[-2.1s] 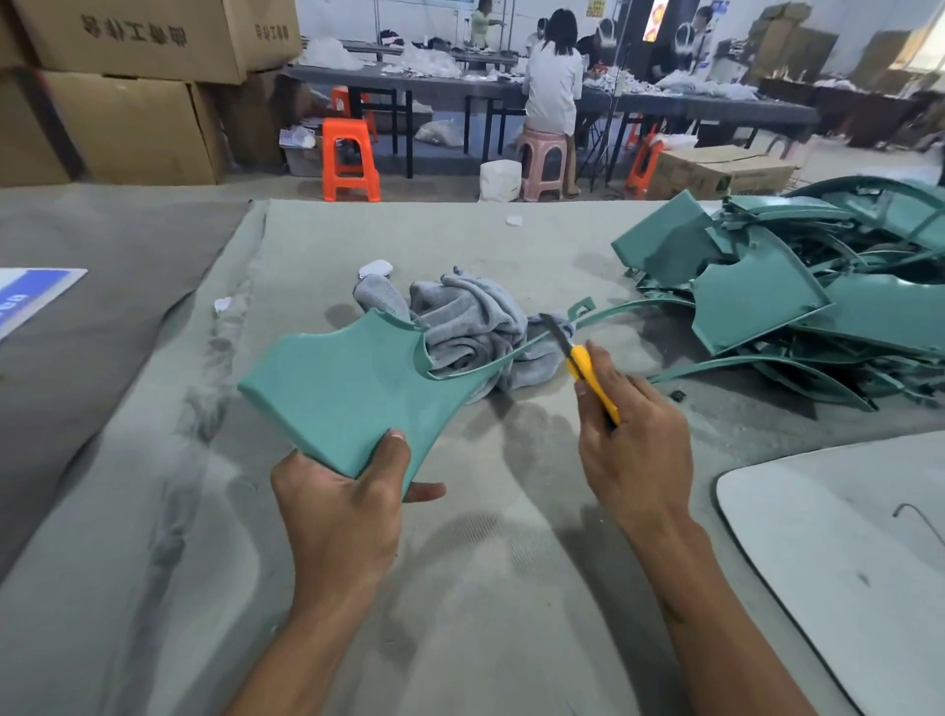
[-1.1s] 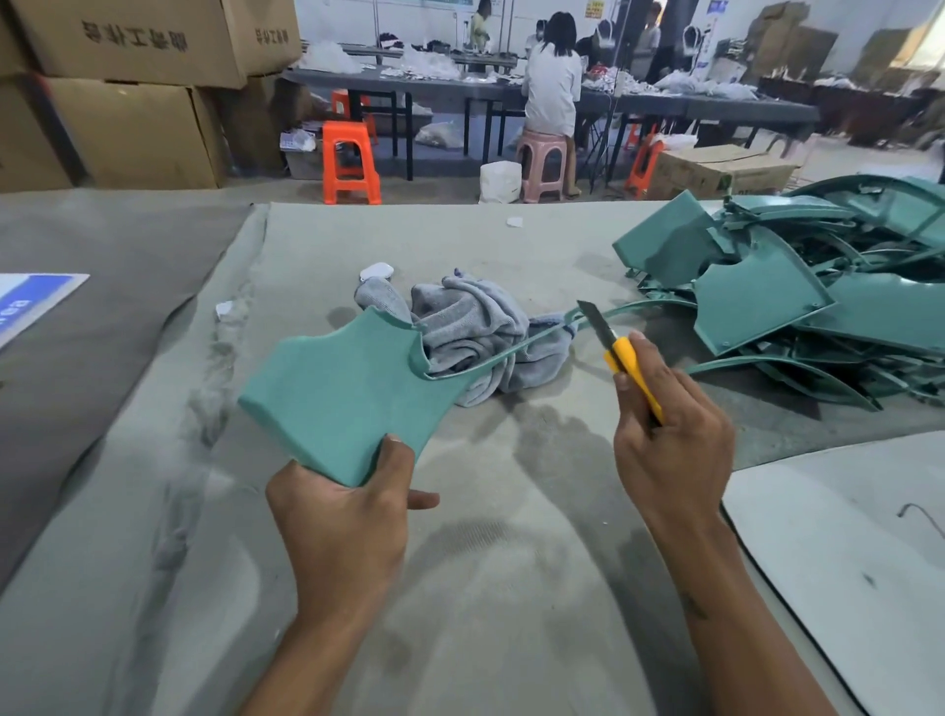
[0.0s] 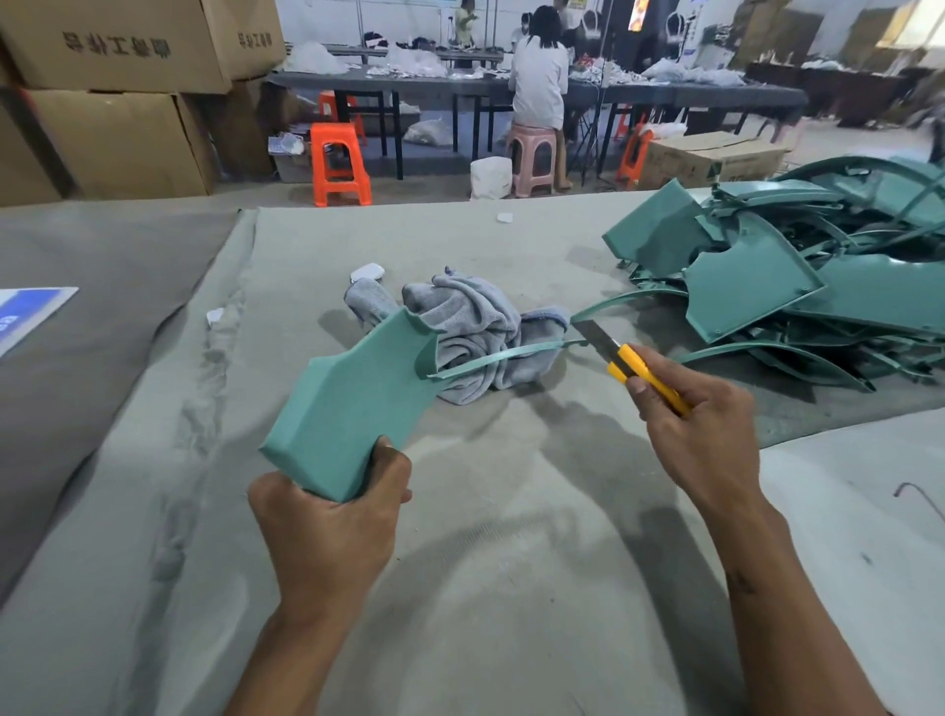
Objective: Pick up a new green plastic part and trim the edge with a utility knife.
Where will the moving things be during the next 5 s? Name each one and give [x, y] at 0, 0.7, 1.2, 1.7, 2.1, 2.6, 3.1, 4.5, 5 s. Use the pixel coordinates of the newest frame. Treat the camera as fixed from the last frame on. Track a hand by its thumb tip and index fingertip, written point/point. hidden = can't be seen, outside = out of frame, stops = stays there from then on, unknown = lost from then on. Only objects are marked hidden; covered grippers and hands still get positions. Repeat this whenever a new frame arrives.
green plastic part with thin curved arm: [359, 400] [363, 396] [381, 395] [377, 396] [372, 393] [502, 443] [432, 431] [440, 437] [416, 444]
yellow utility knife: [638, 369] [492, 435] [483, 448] [478, 453] [527, 408] [592, 380] [491, 434] [491, 416] [451, 434]
left hand: [384, 436]/[385, 422] [402, 427]/[408, 418] [421, 428]/[426, 438] [422, 431]/[432, 439] [411, 419]/[408, 399] [424, 435]/[472, 407] [432, 438]/[441, 407] [429, 453]/[433, 430] [432, 443]/[430, 442]
right hand: [636, 377]/[635, 340] [496, 402]/[482, 360] [478, 408]/[461, 367] [481, 412]/[468, 366] [517, 387]/[508, 361] [544, 388]/[562, 348] [484, 404]/[465, 369] [487, 420]/[477, 368] [450, 442]/[439, 385]

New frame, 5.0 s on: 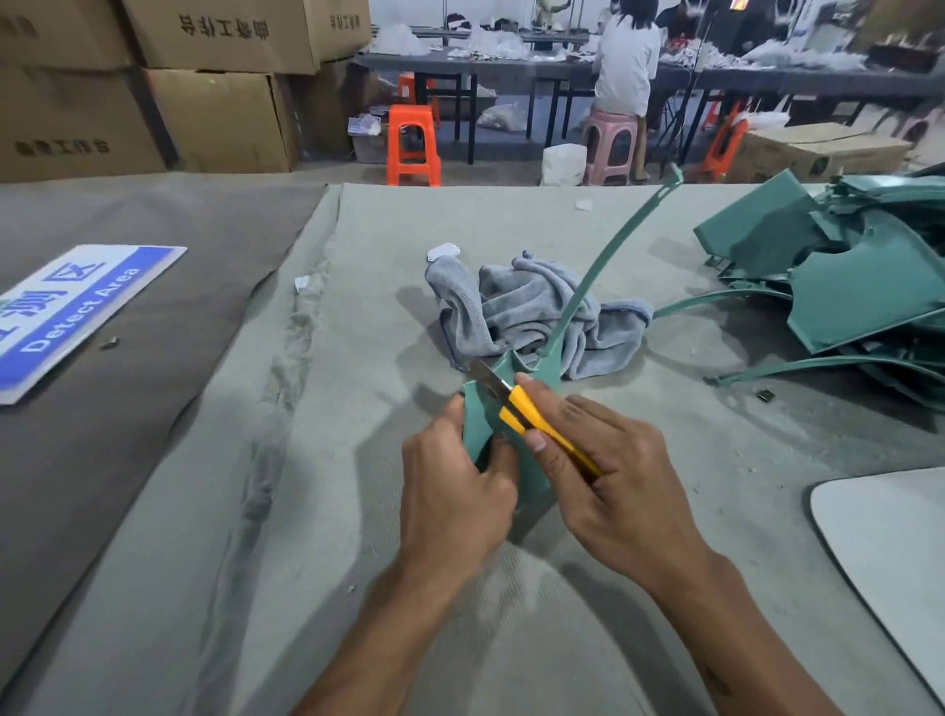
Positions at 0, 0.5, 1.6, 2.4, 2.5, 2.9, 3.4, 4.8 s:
green plastic part with thin curved arm: [495, 424] [513, 419] [590, 386] [515, 354] [511, 357] [484, 362] [490, 362] [459, 359]
yellow utility knife: [534, 418] [572, 401] [675, 385] [569, 429] [571, 430] [611, 400] [589, 403] [607, 419]
left hand: [510, 425]/[509, 423] [503, 434]/[507, 415] [562, 492]/[555, 358] [455, 415]/[475, 385] [443, 432]/[469, 379] [422, 449]/[442, 364] [456, 406]/[458, 374] [442, 379]/[427, 360]
right hand: [533, 425]/[527, 366] [569, 407]/[569, 351] [605, 389]/[637, 371] [568, 433]/[570, 461] [572, 431]/[573, 461] [610, 409]/[592, 410] [597, 403]/[576, 390] [616, 392]/[577, 407]

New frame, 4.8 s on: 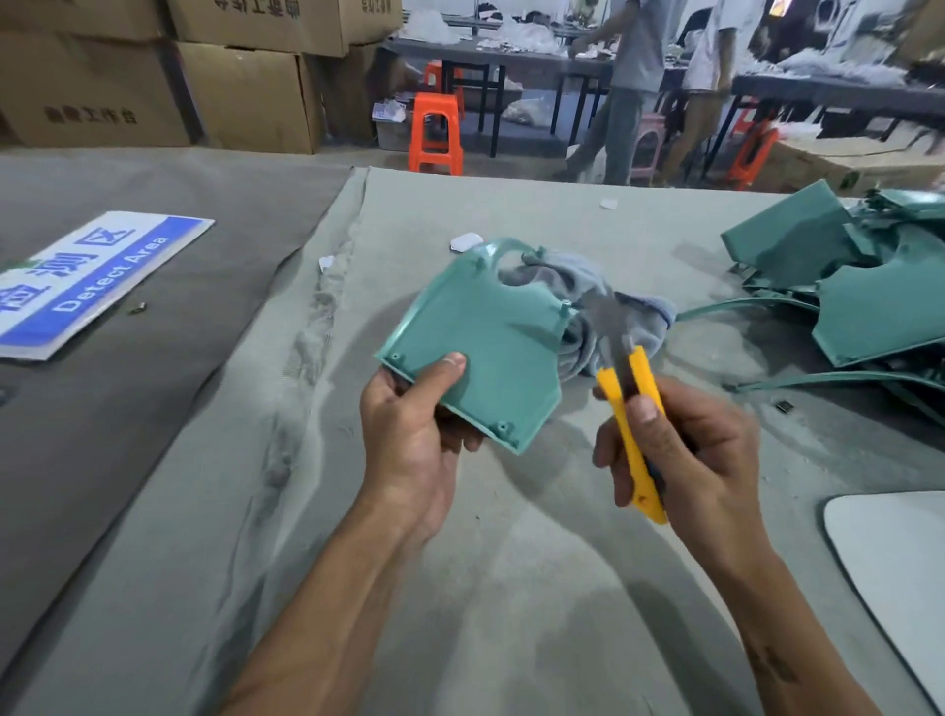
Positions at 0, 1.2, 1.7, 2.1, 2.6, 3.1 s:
green plastic part with thin curved arm: [484, 343] [534, 394] [452, 327] [461, 329] [489, 353] [521, 371]
yellow utility knife: [631, 410] [682, 391] [548, 452] [556, 448] [648, 389] [725, 405]
left hand: [466, 361]/[452, 342] [493, 385]/[505, 370] [414, 337]/[410, 325] [426, 339]/[427, 324] [455, 354]/[452, 339] [475, 366]/[476, 349]
right hand: [643, 383]/[600, 398] [632, 395]/[644, 380] [539, 460]/[547, 484] [556, 448]/[557, 478] [648, 370]/[634, 411] [719, 412]/[728, 438]

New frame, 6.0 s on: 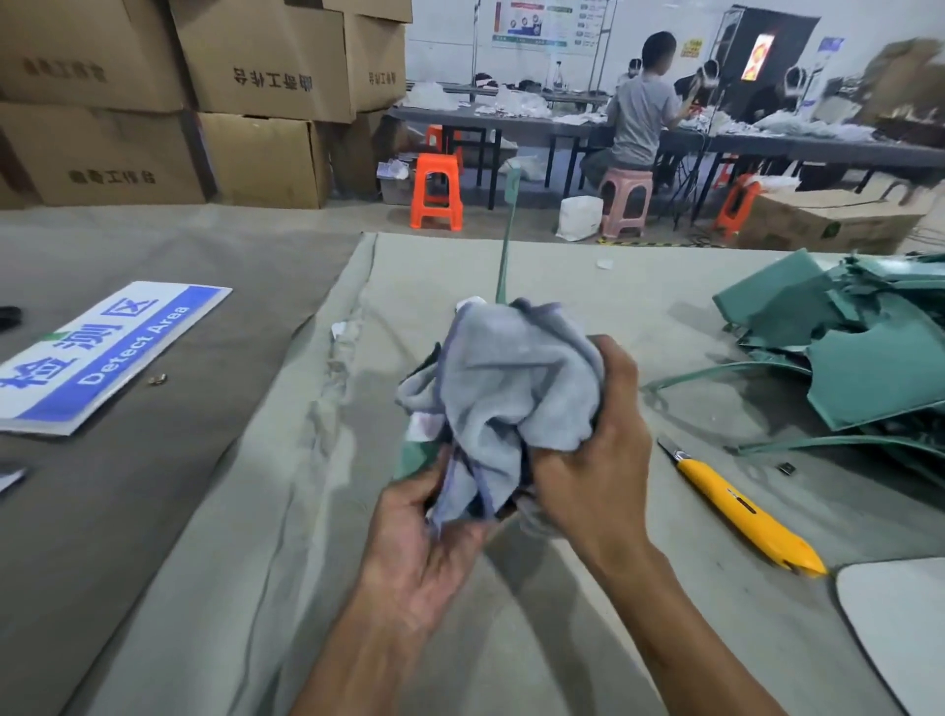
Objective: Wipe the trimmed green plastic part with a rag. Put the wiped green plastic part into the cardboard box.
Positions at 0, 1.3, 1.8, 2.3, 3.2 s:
green plastic part with thin curved arm: [421, 450] [447, 416] [456, 414] outside outside
grey rag: [509, 396] [658, 281] [530, 371] stops
left hand: [479, 472]/[500, 448] [449, 449]/[441, 422] [445, 443]/[441, 426] outside outside
right hand: [514, 416]/[561, 340] [660, 276]/[687, 258] [528, 414]/[518, 434] outside outside

